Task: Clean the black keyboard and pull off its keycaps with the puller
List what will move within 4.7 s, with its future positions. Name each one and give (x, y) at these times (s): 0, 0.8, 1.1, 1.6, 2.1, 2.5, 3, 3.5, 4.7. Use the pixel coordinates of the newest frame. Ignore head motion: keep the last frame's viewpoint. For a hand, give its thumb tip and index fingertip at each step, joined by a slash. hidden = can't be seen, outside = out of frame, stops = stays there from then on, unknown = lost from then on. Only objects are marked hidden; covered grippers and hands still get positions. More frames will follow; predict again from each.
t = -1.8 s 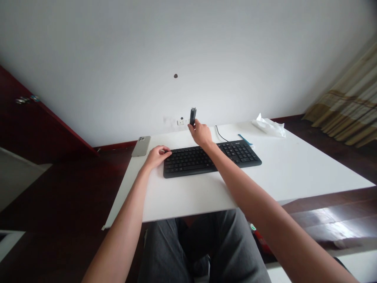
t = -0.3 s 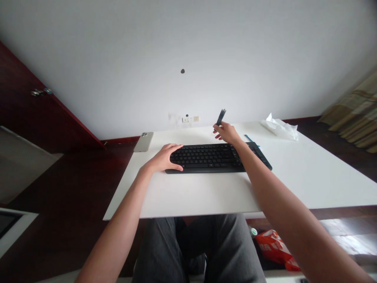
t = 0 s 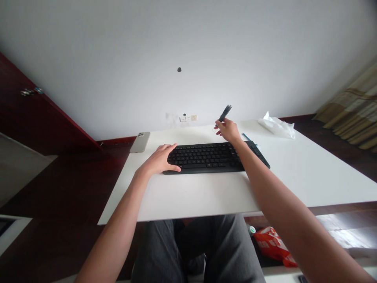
left hand: (180, 170)/(178, 144) (192, 169)/(186, 155) (191, 170)/(186, 156) (193, 170)/(187, 157) (191, 166)/(184, 158) (248, 202)/(244, 177) (235, 188)/(227, 165) (230, 170)/(219, 151) (178, 164)/(171, 152)

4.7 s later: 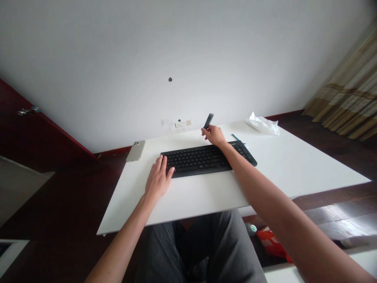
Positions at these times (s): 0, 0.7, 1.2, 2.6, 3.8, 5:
dark keycap puller tool: (208, 123) (206, 124) (205, 126) (205, 125) (166, 140) (158, 146)
left hand: (172, 168)/(165, 157) (191, 168)/(180, 156) (179, 177)/(172, 164) (162, 157)/(163, 153) (158, 156)/(161, 151) (161, 155)/(162, 155)
right hand: (203, 130)/(204, 133) (202, 132)/(201, 134) (201, 133)/(201, 135) (200, 132)/(199, 134) (162, 149)/(165, 153) (157, 153)/(161, 157)

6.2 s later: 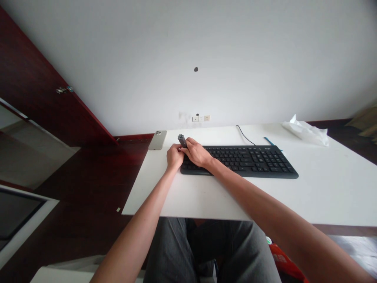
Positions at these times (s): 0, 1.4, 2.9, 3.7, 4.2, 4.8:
dark keycap puller tool: (183, 142) (226, 123) (223, 134) (224, 134) (224, 133) (225, 131)
left hand: (182, 150)/(185, 149) (186, 131)/(185, 133) (187, 134)/(188, 134) (195, 102)/(193, 100) unknown
right hand: (182, 148)/(183, 151) (216, 130)/(214, 132) (212, 135)/(212, 132) (212, 136)/(211, 134) unknown

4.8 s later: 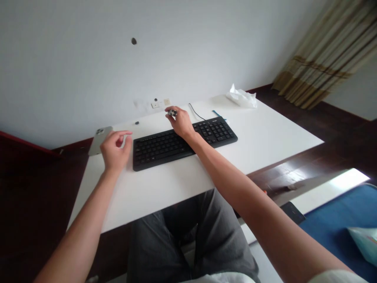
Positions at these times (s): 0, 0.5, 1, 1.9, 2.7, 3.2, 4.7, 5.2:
dark keycap puller tool: (172, 113) (163, 108) (152, 115) (147, 120) (146, 121) (147, 121) (146, 120) (139, 123)
small black keycap: (137, 123) (137, 123) (137, 123) hidden (131, 122) (131, 122) (125, 122) (125, 122)
left hand: (128, 134)/(131, 131) (135, 144)/(137, 138) (139, 142)/(142, 140) (138, 123)/(135, 117) (133, 124)/(133, 122) (133, 124)/(132, 121) (136, 143)/(140, 142) (140, 143)/(142, 139)
right hand: (167, 115)/(164, 112) (152, 117)/(154, 113) (142, 125)/(145, 121) (140, 132)/(141, 129) (139, 132)/(141, 130) (140, 133)/(141, 130) (141, 132)/(143, 134) (136, 134)/(143, 140)

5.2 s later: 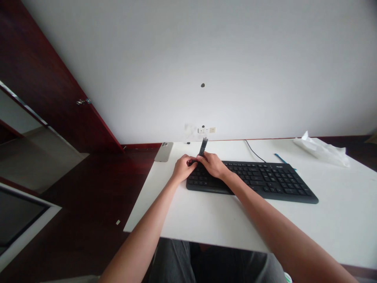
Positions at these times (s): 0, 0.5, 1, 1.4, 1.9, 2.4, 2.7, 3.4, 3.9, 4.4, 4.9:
dark keycap puller tool: (203, 148) (200, 150) (199, 154) (210, 146) (214, 144) stops
small black keycap: hidden hidden hidden (197, 161) (188, 155) (190, 151) (191, 151) (191, 150) (193, 147) (194, 144) (192, 143)
left hand: (195, 163)/(197, 161) (198, 161)/(197, 163) (197, 160)/(196, 163) (198, 162)/(198, 161) (189, 156)/(190, 157) (191, 149)/(192, 151) (189, 148)/(190, 148) (188, 153)/(191, 151) (191, 149)/(194, 148) (192, 143)/(193, 145) (191, 144)/(193, 143)
right hand: (198, 156)/(201, 162) (197, 158)/(198, 162) (196, 160)/(197, 162) (203, 152)/(201, 154) (206, 150)/(204, 154) stops

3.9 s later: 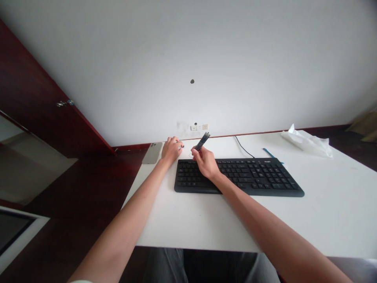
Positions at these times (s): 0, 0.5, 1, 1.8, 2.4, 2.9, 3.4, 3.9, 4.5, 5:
left hand: (180, 149)/(183, 147) (181, 143)/(183, 144) (181, 143)/(182, 142) (176, 145)/(176, 133) (178, 145)/(178, 134) (178, 145)/(178, 134) (178, 144)/(179, 135) (178, 138)/(179, 128) (182, 157)/(184, 154) (186, 159)/(189, 158)

